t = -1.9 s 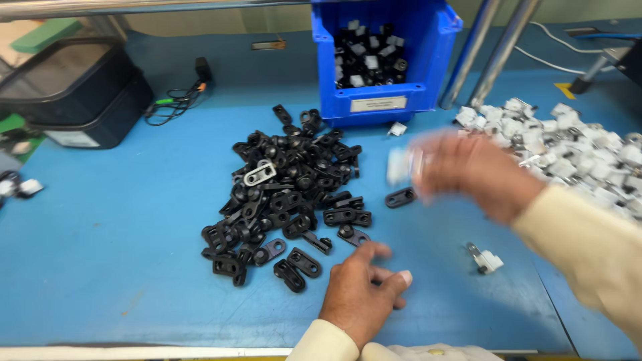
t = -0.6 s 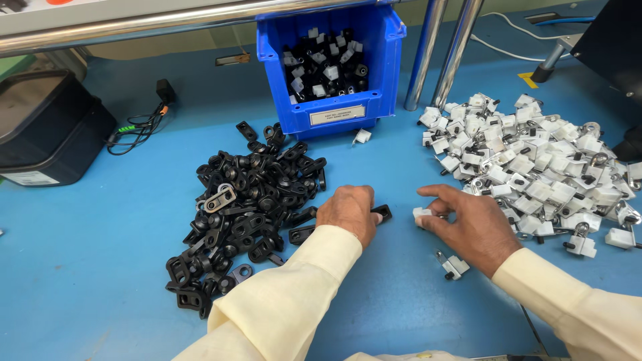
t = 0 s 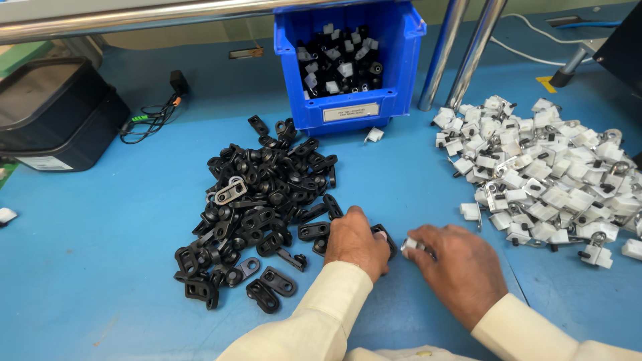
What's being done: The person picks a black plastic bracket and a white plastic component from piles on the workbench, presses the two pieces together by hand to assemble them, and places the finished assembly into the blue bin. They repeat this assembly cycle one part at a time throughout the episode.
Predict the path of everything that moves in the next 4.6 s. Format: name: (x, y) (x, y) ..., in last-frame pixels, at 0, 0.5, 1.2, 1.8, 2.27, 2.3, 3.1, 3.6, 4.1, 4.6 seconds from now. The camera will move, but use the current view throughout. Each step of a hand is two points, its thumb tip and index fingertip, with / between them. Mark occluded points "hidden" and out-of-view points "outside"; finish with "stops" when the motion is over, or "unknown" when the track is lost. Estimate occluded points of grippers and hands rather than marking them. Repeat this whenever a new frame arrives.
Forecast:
white plastic component with metal tab: (410, 246) (404, 239) (391, 250) (388, 256) (388, 244) (387, 244) (388, 246) (387, 249) (371, 250) (380, 258)
black plastic bracket: (384, 240) (395, 253) (380, 252) (380, 257) (381, 252) (380, 252) (384, 256) (384, 256) (377, 254) (383, 263)
left hand: (383, 233)/(367, 233) (391, 249)/(379, 256) (374, 246)/(377, 256) (377, 252)/(371, 255) (404, 265)/(375, 274) (403, 264)/(375, 274) (389, 260)/(383, 274) (393, 266)/(383, 244) (378, 262)/(367, 242) (386, 272)/(377, 245)
right hand: (405, 250)/(411, 229) (401, 243)/(407, 235) (391, 259)/(394, 240) (384, 266)/(384, 245) (391, 246)/(387, 233) (390, 246)/(387, 233) (386, 246)/(384, 239) (382, 245)/(385, 245) (394, 228)/(388, 243) (386, 246)/(396, 262)

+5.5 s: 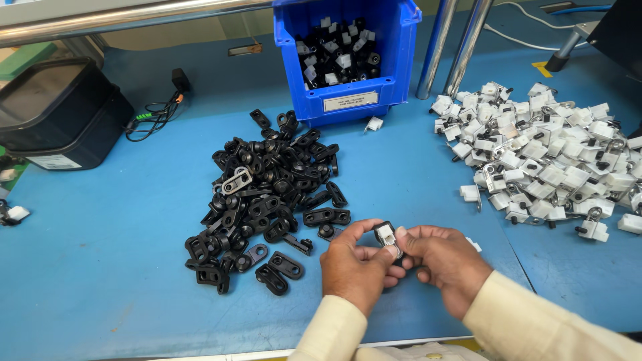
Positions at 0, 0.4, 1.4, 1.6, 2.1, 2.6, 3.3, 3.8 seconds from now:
white plastic component with metal tab: (386, 237) (384, 239) (392, 248) (391, 251) (387, 248) (381, 246) (377, 243) (389, 237)
black plastic bracket: (386, 233) (388, 239) (384, 246) (384, 248) (386, 257) (381, 250) (381, 245) (392, 241)
left hand: (392, 250)/(381, 225) (392, 252)/(380, 228) (398, 262)/(381, 263) (398, 263)/(378, 271) (383, 256)/(388, 268) (385, 257)/(367, 235) (386, 254)/(376, 238) (396, 247)/(383, 230)
right hand: (398, 234)/(399, 248) (397, 233)/(397, 255) (397, 243)/(396, 243) (394, 244)/(396, 251) (386, 242)/(394, 248) (398, 232)/(397, 257) (399, 250)/(393, 258) (403, 241)/(399, 254)

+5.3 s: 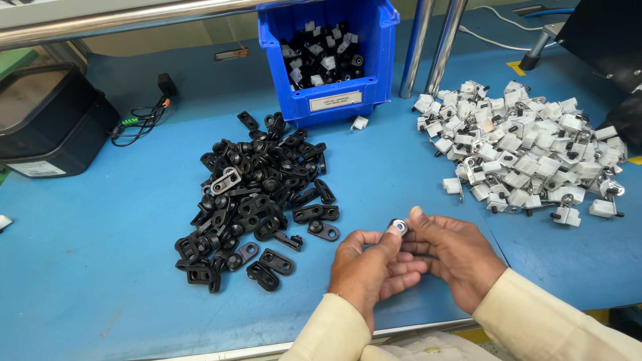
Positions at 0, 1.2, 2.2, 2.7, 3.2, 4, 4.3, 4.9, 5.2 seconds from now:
white plastic component with metal tab: (398, 228) (395, 237) (397, 240) (392, 233) (386, 234) (376, 222) (345, 41) hidden hidden
black plastic bracket: (396, 226) (389, 238) (396, 239) (395, 234) (389, 235) (382, 221) (348, 42) hidden hidden
white plastic component with metal tab: (359, 122) (359, 122) (359, 122) (359, 122) (359, 122) (359, 122) (359, 122) (353, 128) (361, 147)
left hand: (394, 228)/(391, 241) (397, 239)/(389, 247) (396, 240)/(384, 249) (388, 224)/(385, 242) (398, 230)/(389, 237) (346, 213)/(367, 239) (353, 235)/(360, 244) (307, 222)/(305, 211) (312, 236)/(327, 212)
right hand: (416, 214)/(408, 231) (406, 219)/(403, 237) (403, 220)/(394, 234) (408, 240)/(393, 213) (396, 217)/(395, 228) (390, 201)/(380, 198) (376, 112)/(376, 107) (350, 125)/(366, 127) (359, 141)/(370, 142)

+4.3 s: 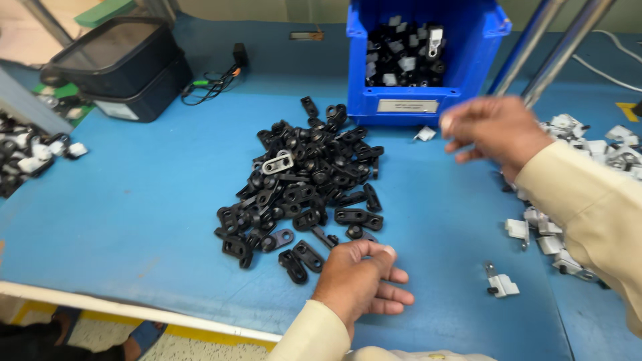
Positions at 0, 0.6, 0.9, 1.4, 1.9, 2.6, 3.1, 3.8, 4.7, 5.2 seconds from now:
white plastic component with metal tab: (425, 133) (414, 135) (419, 157) (424, 195) (419, 199) (429, 254) (423, 253) (418, 263) (415, 246) (413, 247)
black plastic bracket: (359, 235) (359, 235) (359, 235) (388, 240) (403, 255) (423, 265) (414, 260) (408, 260) (411, 252) (417, 261)
left hand: (390, 251)/(394, 260) (347, 224)/(347, 213) (347, 239)/(368, 219) (380, 236)/(381, 245) (389, 248)/(401, 239) (412, 261)/(397, 254) (404, 254)/(399, 271) (400, 253)/(397, 265) (432, 264)/(407, 282) (404, 252)/(406, 271)
right hand: (448, 125)/(448, 120) (412, 131)/(428, 137) (419, 152)/(430, 155) (417, 200)/(418, 185) (418, 205)/(422, 189) (425, 258)/(432, 244) (418, 261)/(424, 241) (418, 271)/(417, 253) (418, 246)/(409, 238) (417, 251)/(409, 232)

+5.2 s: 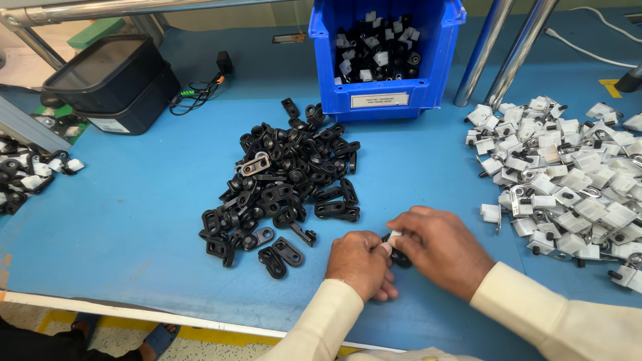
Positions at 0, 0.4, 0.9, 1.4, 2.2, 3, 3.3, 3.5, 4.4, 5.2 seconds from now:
white plastic component with metal tab: (394, 239) (398, 235) (398, 237) (393, 235) (390, 246) (379, 237) (376, 240) (377, 239) (378, 240) (389, 249)
black plastic bracket: (396, 252) (393, 245) (396, 248) (389, 240) (394, 247) (379, 239) (379, 242) (378, 237) (382, 242) (387, 243)
left hand: (387, 244)/(390, 262) (406, 242)/(396, 263) (403, 246)/(394, 260) (398, 249)/(395, 259) (395, 256)/(387, 235) (386, 245)/(380, 226) (384, 248)/(372, 232) (385, 250)/(374, 233) (390, 246)/(371, 236) (398, 249)/(388, 250)
right hand: (400, 242)/(392, 224) (399, 236)/(397, 232) (396, 234)/(396, 237) (391, 228)/(395, 234) (400, 233)/(403, 248) (392, 236)/(393, 250) (399, 233)/(392, 257) (393, 243)/(390, 257) (395, 237)/(396, 252) (406, 228)/(403, 243)

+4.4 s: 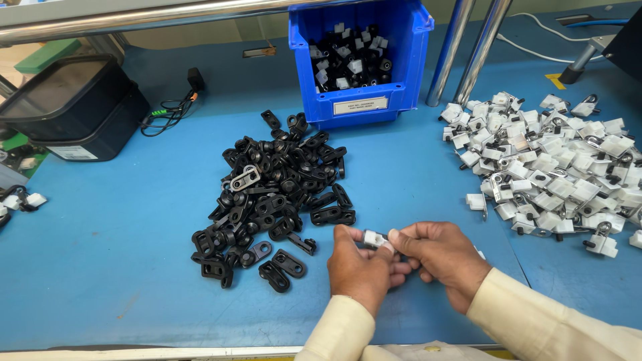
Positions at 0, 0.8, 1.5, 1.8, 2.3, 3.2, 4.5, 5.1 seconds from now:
white plastic component with metal tab: (375, 239) (387, 246) (390, 243) (392, 237) (394, 245) (377, 167) hidden hidden
black plastic bracket: (379, 241) (384, 241) (389, 237) (393, 234) (390, 241) (373, 169) hidden hidden
white plastic component with metal tab: (480, 255) (480, 255) (480, 255) (480, 255) (480, 255) (480, 255) (443, 245) (439, 234)
black plastic bracket: (326, 215) (326, 215) (326, 215) (326, 215) (326, 215) (326, 215) (381, 263) (378, 265)
left hand: (388, 243)/(368, 236) (397, 245)/(387, 247) (400, 242)/(390, 246) (390, 236)/(394, 251) (408, 247)/(391, 242) (374, 277)/(368, 269) (355, 261)/(378, 248) (378, 260)/(368, 248)
right hand: (391, 233)/(393, 249) (401, 224)/(399, 239) (407, 222)/(402, 240) (410, 228)/(399, 244) (408, 235)/(398, 232) (395, 167)/(389, 151) (445, 242)/(445, 225) (443, 259)/(441, 248)

